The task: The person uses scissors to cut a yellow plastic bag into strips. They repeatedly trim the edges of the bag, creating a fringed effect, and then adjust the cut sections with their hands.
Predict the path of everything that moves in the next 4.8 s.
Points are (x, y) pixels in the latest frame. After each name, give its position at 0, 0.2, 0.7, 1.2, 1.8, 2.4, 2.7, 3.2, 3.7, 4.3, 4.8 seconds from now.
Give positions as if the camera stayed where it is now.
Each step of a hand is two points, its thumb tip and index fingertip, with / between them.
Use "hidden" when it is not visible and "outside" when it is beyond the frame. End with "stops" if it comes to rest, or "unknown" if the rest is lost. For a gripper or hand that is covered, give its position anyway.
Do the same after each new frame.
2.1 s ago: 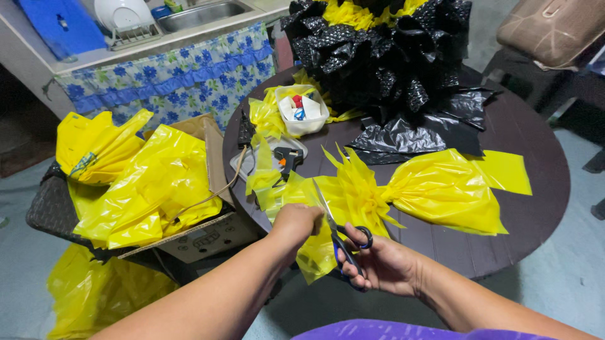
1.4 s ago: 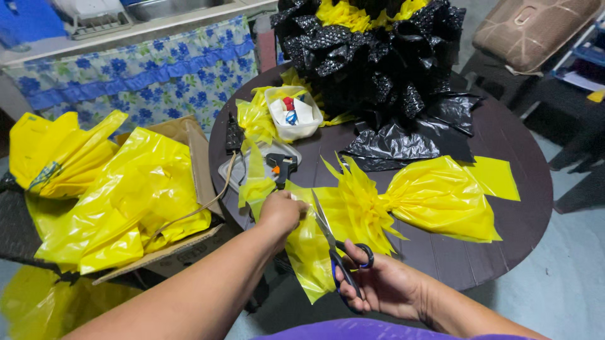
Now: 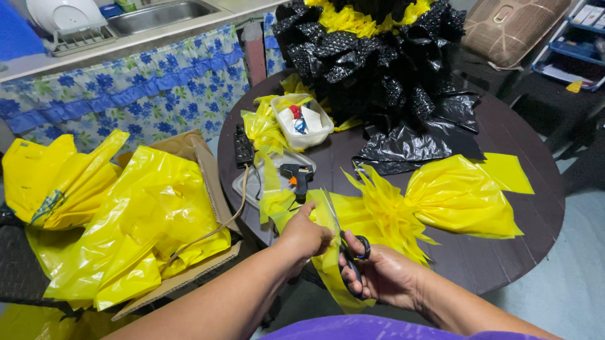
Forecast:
scissors with black and blue handles: (343, 244) (338, 236) (302, 269) (309, 256) (432, 210) (428, 234) (436, 233) (438, 228) (452, 229) (477, 249) (474, 238)
tied yellow plastic bundle with fringed layers: (401, 206) (402, 205) (406, 206) (406, 206) (406, 206) (403, 211) (409, 207) (417, 206) (431, 204) (441, 204) (406, 199)
yellow plastic offcut strip: (320, 219) (316, 227) (180, 217) hidden hidden hidden hidden hidden hidden hidden hidden
left hand: (333, 233)/(315, 202) (322, 233)/(308, 207) (164, 203)/(155, 193) (207, 178)/(202, 171) (330, 179)/(331, 208) (339, 159)/(338, 159) (330, 188)/(325, 197) (355, 196)/(346, 186) (371, 200)/(353, 187) (412, 203)/(408, 199) (410, 206)/(399, 207)
right hand: (351, 234)/(344, 263) (345, 235)/(343, 260) (306, 281)/(322, 298) (312, 270)/(326, 287) (422, 221)/(434, 237) (423, 249)/(439, 260) (425, 242)/(443, 253) (425, 236)/(443, 249) (442, 244)/(457, 252) (475, 258)/(479, 247) (400, 197)/(410, 191)

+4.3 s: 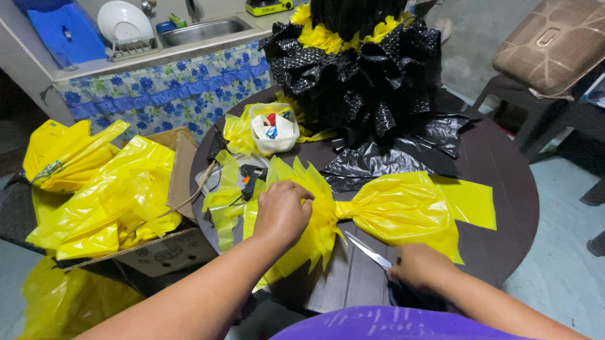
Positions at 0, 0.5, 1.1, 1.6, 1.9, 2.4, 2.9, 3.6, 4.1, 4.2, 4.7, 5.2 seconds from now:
tied yellow plastic bundle with fringed layers: (341, 210) (330, 205) (347, 210) (352, 213) (351, 211) (354, 213) (356, 213) (359, 205) (355, 206) stops
left hand: (308, 204)/(309, 200) (315, 208)/(308, 209) (328, 219)/(325, 218) (326, 221)/(324, 222) (334, 217)/(335, 213) (328, 222)/(328, 221) (327, 185)/(329, 185) (341, 191)/(342, 190) (339, 187)/(337, 173) (328, 183)/(327, 170) (334, 176)/(331, 165) (312, 188)/(300, 178)
right hand: (389, 274)/(401, 265) (324, 203)/(340, 199) (349, 197)/(357, 197) (356, 207)/(365, 210) (343, 188)/(351, 183) (362, 189)/(369, 198) (364, 198)/(366, 205) (366, 174)/(364, 184) (366, 206)/(363, 202) (371, 204)/(364, 201) (366, 207)/(362, 203) (330, 186)/(334, 188)

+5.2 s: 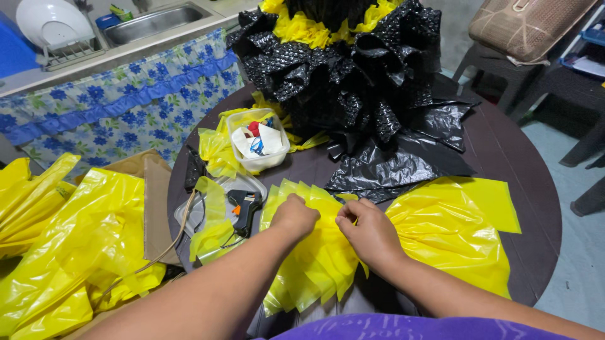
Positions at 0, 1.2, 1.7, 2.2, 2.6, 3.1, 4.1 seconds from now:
left hand: (315, 214)/(298, 201) (339, 209)/(338, 181) (337, 188)/(325, 167) (350, 206)/(337, 186) (312, 181)/(317, 164) (311, 217)/(299, 195) (288, 220)/(277, 227)
right hand: (341, 219)/(345, 218) (379, 226)/(374, 221) (380, 230)/(375, 224) (374, 211)/(372, 224) (377, 211)/(376, 224) (377, 219)/(374, 224) (374, 223)/(374, 227)

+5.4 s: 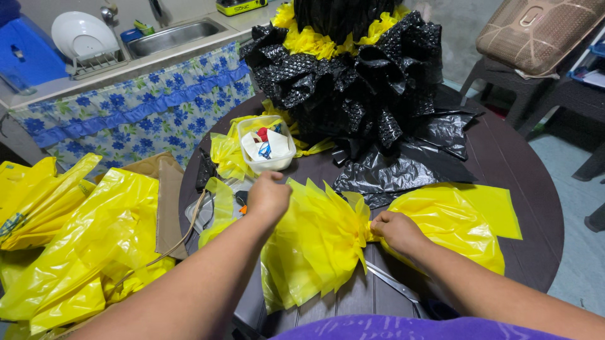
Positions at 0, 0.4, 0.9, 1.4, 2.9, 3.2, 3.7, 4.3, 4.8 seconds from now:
scissors with black and blue handles: (409, 294) (409, 294) (409, 294) (409, 294) (420, 297) (404, 337) outside outside outside
tied yellow plastic bundle with fringed layers: (368, 230) (368, 231) (370, 230) (371, 232) (352, 237) (351, 239) (352, 242) stops
left hand: (286, 190)/(278, 179) (287, 228)/(280, 236) (304, 219)/(301, 203) (324, 208)/(320, 188) (281, 271)/(280, 275) (286, 273)/(283, 276) (281, 276)/(278, 273) (282, 276)/(277, 271) (280, 281)/(269, 264)
right hand: (373, 225)/(373, 230) (374, 225)/(374, 231) (375, 225)/(375, 229) (373, 225)/(373, 231) (425, 329)/(441, 316) outside outside outside outside

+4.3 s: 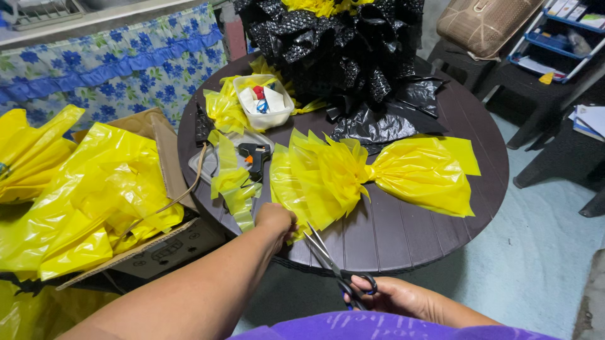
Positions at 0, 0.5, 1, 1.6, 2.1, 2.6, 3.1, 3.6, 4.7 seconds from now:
scissors with black and blue handles: (337, 272) (330, 266) (327, 267) (327, 265) (324, 262) (315, 248) (308, 241) (322, 250) (284, 227)
left hand: (294, 216)/(290, 213) (294, 219)/(282, 207) (293, 218)/(288, 213) (294, 216)/(292, 215) (291, 216)/(293, 215) (293, 215)/(294, 213) (296, 210)/(297, 210) (244, 177)/(237, 168) (200, 179)/(199, 171)
right hand: (358, 279)/(349, 299) (346, 267)/(339, 289) (344, 269)/(337, 289) (342, 267)/(336, 287) (335, 267)/(332, 282) (325, 253)/(321, 271) (314, 243)/(310, 261) (329, 256)/(327, 272) (286, 242)/(299, 226)

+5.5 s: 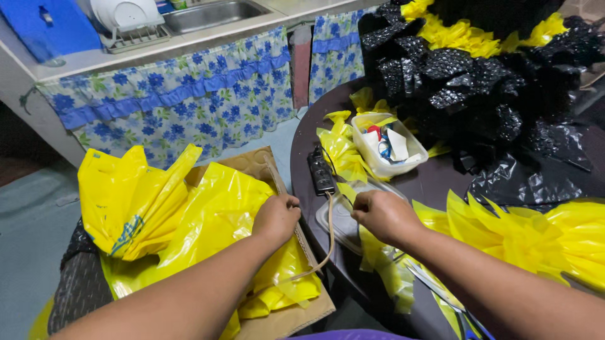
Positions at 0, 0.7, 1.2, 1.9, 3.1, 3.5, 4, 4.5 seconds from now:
scissors with black and blue handles: (452, 302) (452, 302) (452, 302) (452, 302) (452, 302) (452, 302) (445, 311) (450, 326)
black glue gun plug with cord: (357, 207) (313, 163) (317, 163) (323, 165) (323, 177) (324, 170) stops
left hand: (297, 211)/(295, 203) (297, 169)/(292, 164) (297, 145)/(311, 160) (305, 144)/(317, 172) (299, 145)/(294, 147) (323, 184)/(323, 176) (418, 274)/(416, 269) (433, 284)/(426, 279)
right hand: (353, 217)/(357, 211) (310, 161)/(309, 152) (314, 153)/(314, 148) (322, 150)/(323, 146) (318, 177)/(318, 164) (370, 210)/(371, 206) (454, 319)/(456, 317) outside

